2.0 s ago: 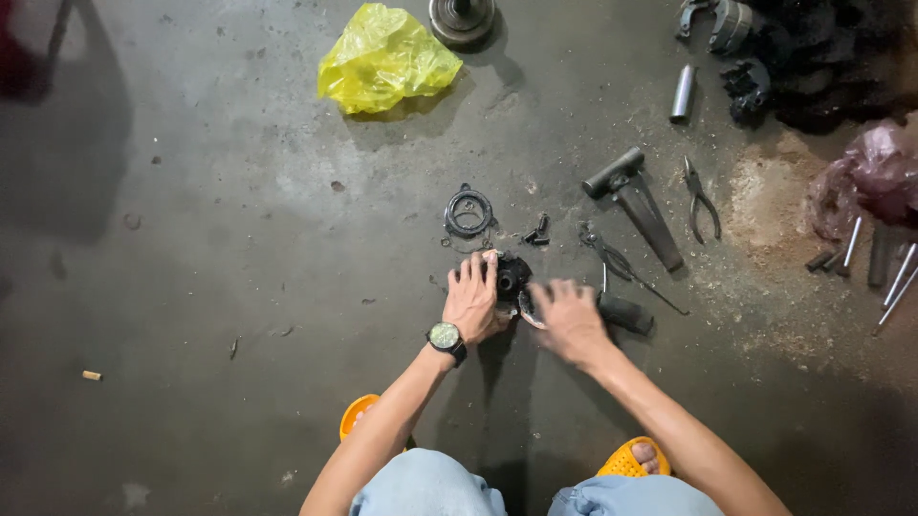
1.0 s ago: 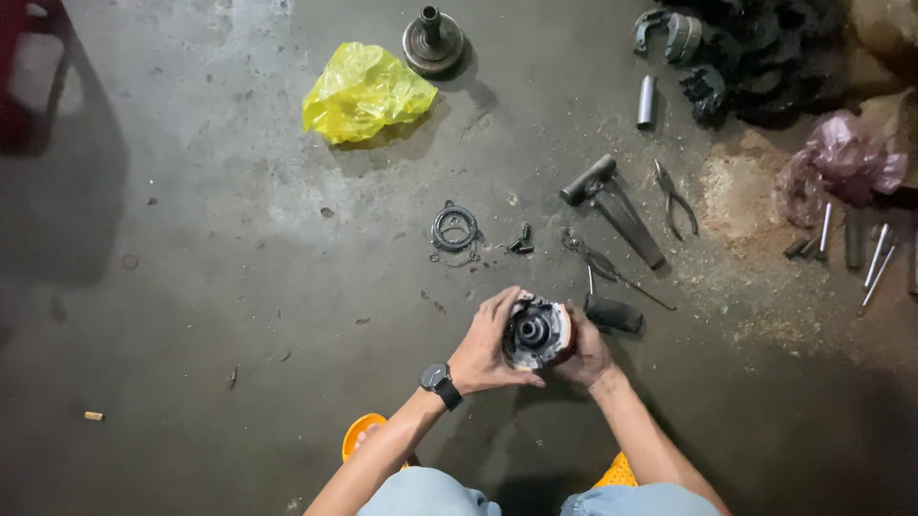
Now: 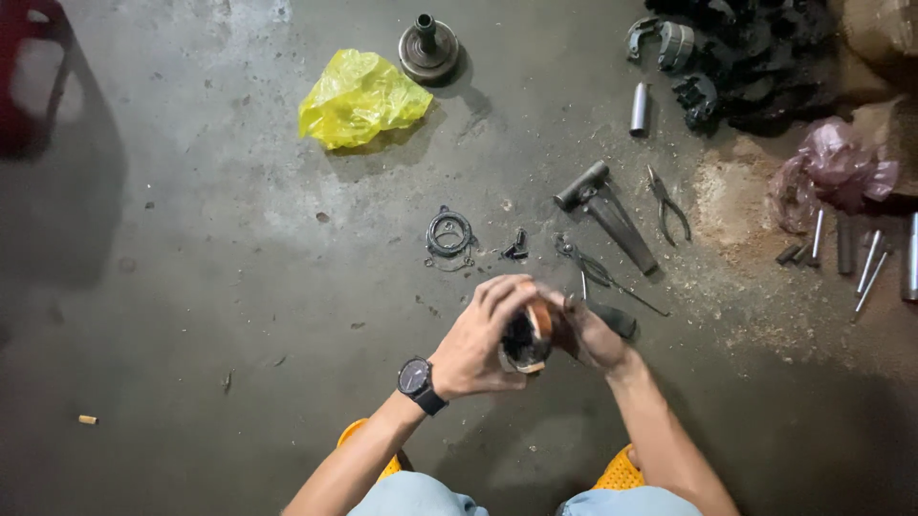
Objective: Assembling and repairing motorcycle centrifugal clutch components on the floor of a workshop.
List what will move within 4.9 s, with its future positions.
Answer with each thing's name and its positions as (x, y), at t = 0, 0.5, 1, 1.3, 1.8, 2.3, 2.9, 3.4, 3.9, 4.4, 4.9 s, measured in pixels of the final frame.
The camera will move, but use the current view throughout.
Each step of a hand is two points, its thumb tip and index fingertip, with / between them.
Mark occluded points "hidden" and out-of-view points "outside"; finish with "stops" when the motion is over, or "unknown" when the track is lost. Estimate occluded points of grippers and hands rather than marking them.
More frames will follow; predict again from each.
centrifugal clutch assembly: (526, 335) (521, 297) (521, 318) (526, 324) (512, 305) (511, 318) (506, 311) (479, 294) (487, 296) (477, 298) (477, 298)
dark-handled pliers: (584, 262) (584, 262) (584, 262) (584, 262) (584, 262) (584, 262) (584, 262) (584, 262) (584, 262) (565, 247) (668, 224)
small black coil spring: (518, 255) (518, 255) (518, 255) (518, 255) (518, 255) (518, 255) (518, 255) (518, 255) (519, 260) (490, 271) (462, 263)
left hand: (528, 380)/(529, 286) (523, 343)/(516, 249) (524, 365)/(512, 270) (532, 370)/(526, 274) (520, 350)/(504, 265) (514, 372)/(503, 275) (509, 352)/(494, 272) (492, 321)/(498, 275) (489, 288)/(485, 271) (485, 273)/(492, 268) (450, 265)/(458, 254)
right hand: (571, 300)/(521, 287) (515, 341)/(520, 259) (522, 334)/(533, 260) (546, 316)/(510, 296) (513, 335)/(512, 269) (508, 358)/(510, 279) (503, 341)/(512, 281) (524, 262)/(527, 248) (522, 269)/(524, 254) (547, 254)/(566, 242) (655, 208)/(683, 192)

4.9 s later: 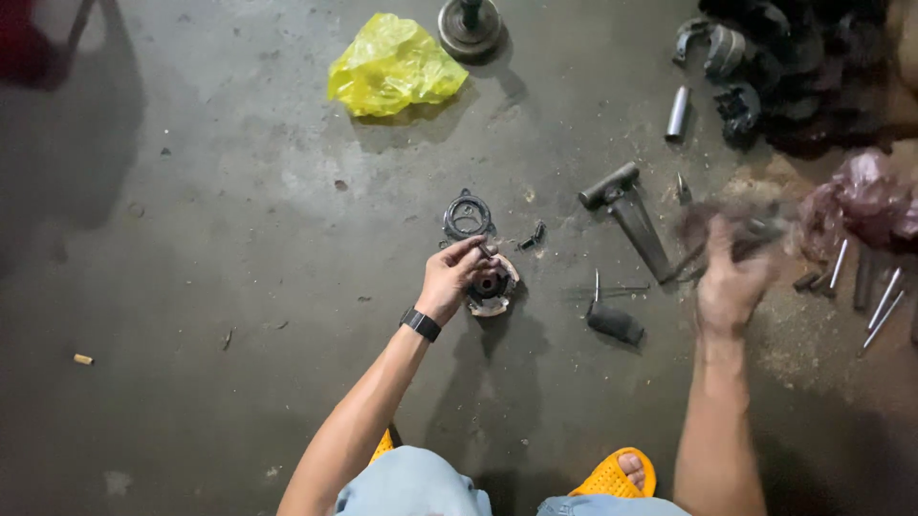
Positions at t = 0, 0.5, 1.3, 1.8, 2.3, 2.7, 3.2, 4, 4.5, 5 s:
dark-handled pliers: (732, 236) (530, 289) (525, 298) (525, 300) (525, 299) (522, 301) stops
small black coil spring: (488, 249) (493, 250) (505, 254) (503, 268) (503, 270) (503, 271) (503, 272) (486, 261) (486, 259) (495, 254)
left hand: (474, 250)/(483, 239) (482, 251)/(487, 239) (494, 259)/(500, 247) (497, 273)/(503, 258) (497, 284)/(507, 268) (493, 282)/(507, 268) (492, 285)/(504, 269) (491, 266)/(487, 256) (485, 261)/(482, 252) (489, 263)/(491, 247)
right hand: (710, 216)/(742, 203) (520, 308)/(514, 322) (514, 309)/(527, 327) (516, 311)/(530, 330) (517, 311)/(526, 330) (509, 323)/(518, 335) (510, 320)/(518, 334) (522, 316)/(513, 331) (523, 315)/(513, 328) (515, 313)/(525, 334)

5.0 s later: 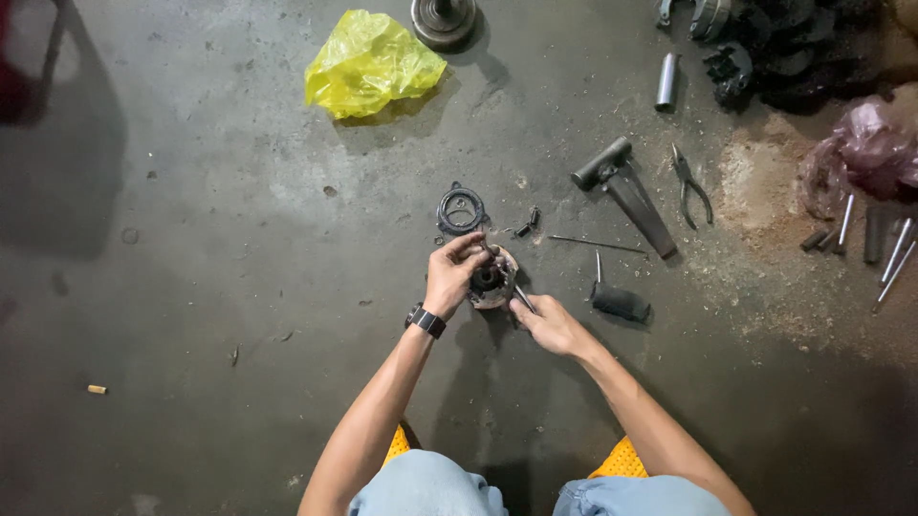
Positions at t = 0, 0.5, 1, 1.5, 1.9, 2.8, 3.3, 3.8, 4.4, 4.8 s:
centrifugal clutch assembly: (488, 277) (490, 278) (488, 278) (488, 276) (488, 276) (489, 277) (508, 280) (508, 278) stops
dark-handled pliers: (521, 295) (520, 294) (520, 292) (523, 296) (522, 294) (536, 269) (572, 307) (566, 301) (541, 271) (580, 299)
small black coil spring: (486, 245) (497, 263) hidden hidden hidden hidden hidden hidden hidden hidden
left hand: (483, 254)/(484, 237) (492, 272)/(497, 259) (494, 280)/(504, 266) (500, 280)/(511, 266) (502, 277)/(511, 261) (507, 310)/(506, 294) (482, 297)/(479, 285) (517, 303)/(513, 288) (515, 300)/(513, 285) (509, 239)/(509, 217)
right hand: (513, 302)/(525, 322) (516, 307)/(534, 323) (514, 311)/(527, 322) (514, 317)/(516, 317) (517, 311)/(522, 319) (530, 290)/(525, 288) (568, 314)/(570, 302) (562, 290)/(564, 290) (528, 265)/(530, 262) (580, 296)/(581, 288)

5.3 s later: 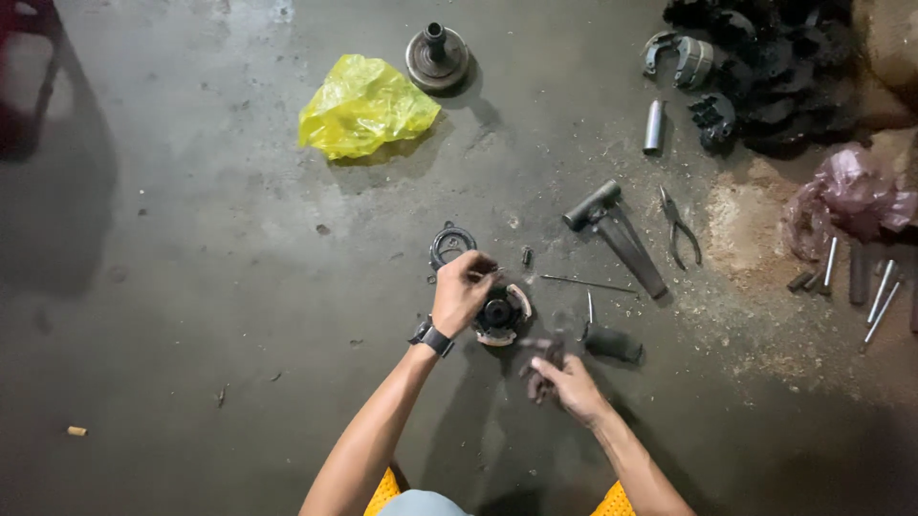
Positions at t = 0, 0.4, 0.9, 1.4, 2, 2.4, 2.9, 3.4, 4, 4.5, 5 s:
dark-handled pliers: (551, 363) (519, 323) stops
small black coil spring: (485, 274) (492, 274) (499, 293) (499, 299) (500, 299) (492, 292) (482, 283) (493, 283) (492, 302) hidden hidden
left hand: (495, 276)/(492, 263) (482, 275)/(486, 261) (494, 301)/(499, 283) (493, 308)/(505, 291) (489, 308)/(506, 291) (484, 301)/(495, 283) (480, 291)/(482, 272) (483, 287)/(486, 271) (484, 312)/(493, 293) (488, 311)/(498, 297) (479, 309)/(477, 295)
right hand: (533, 364)/(524, 364) (516, 335)/(518, 356) (517, 338)/(527, 353) (519, 337)/(530, 351) (510, 344)/(512, 352) (519, 342)/(512, 354) (516, 341)/(517, 362) (509, 335)/(514, 354) (512, 338)/(526, 355) (506, 343)/(508, 351) (515, 346)/(519, 359)

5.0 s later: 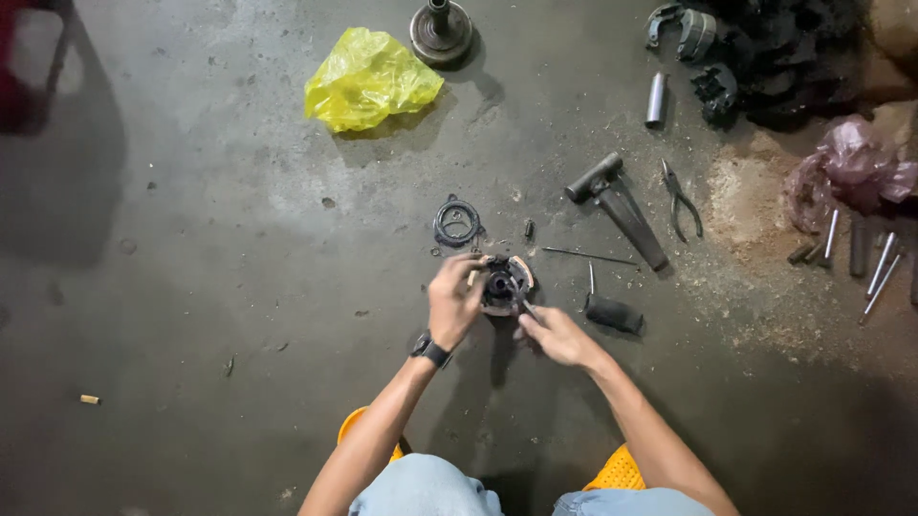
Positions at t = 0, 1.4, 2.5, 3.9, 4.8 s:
dark-handled pliers: (524, 302) (551, 290) (562, 301) (579, 307) (525, 295)
small black coil spring: (528, 228) (528, 228) (528, 228) (499, 234) (507, 258)
left hand: (485, 279)/(484, 264) (514, 321)/(516, 310) (508, 312)/(513, 296) (492, 242)/(498, 232) (495, 276)/(504, 261)
right hand: (520, 319)/(523, 332) (537, 311)/(535, 304) (541, 279)/(543, 280) (554, 318)/(540, 317) (524, 306)/(537, 324)

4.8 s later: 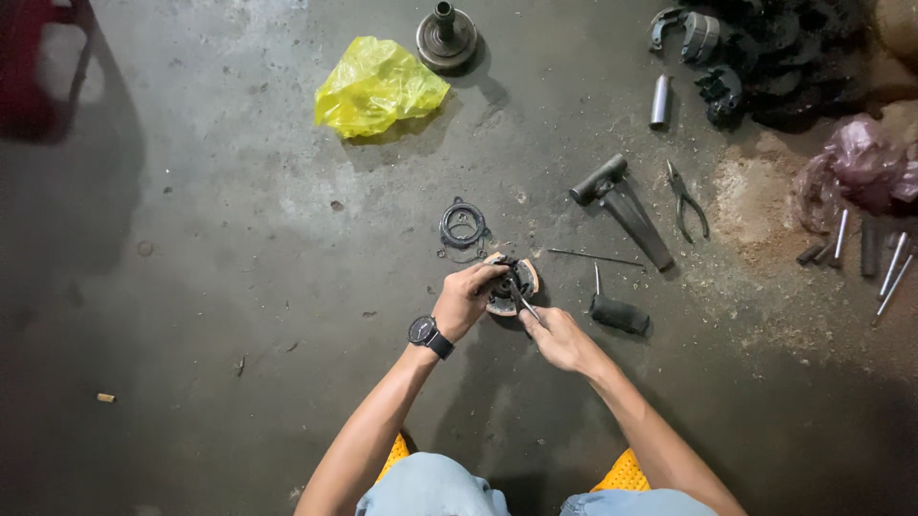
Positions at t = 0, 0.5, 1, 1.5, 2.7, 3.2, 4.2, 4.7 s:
dark-handled pliers: (525, 302) (523, 304) (522, 310) (524, 310) (523, 306) (521, 306) (528, 306) (550, 296)
small black coil spring: (505, 265) (503, 270) (506, 270) (490, 254) (499, 273) (502, 275) hidden hidden
left hand: (495, 283)/(504, 267) (491, 293)/(507, 274) (495, 297)/(508, 272) (485, 270)/(489, 250) (493, 282)/(499, 264) (491, 292)/(504, 275) (498, 285)/(500, 270) (481, 300)/(477, 298)
right hand: (524, 313)/(537, 331) (517, 314)/(528, 336) (507, 335)/(507, 327) (523, 320)/(520, 340) (518, 314)/(530, 335) (519, 317)/(531, 334) (526, 319)/(536, 339) (541, 305)/(536, 302)

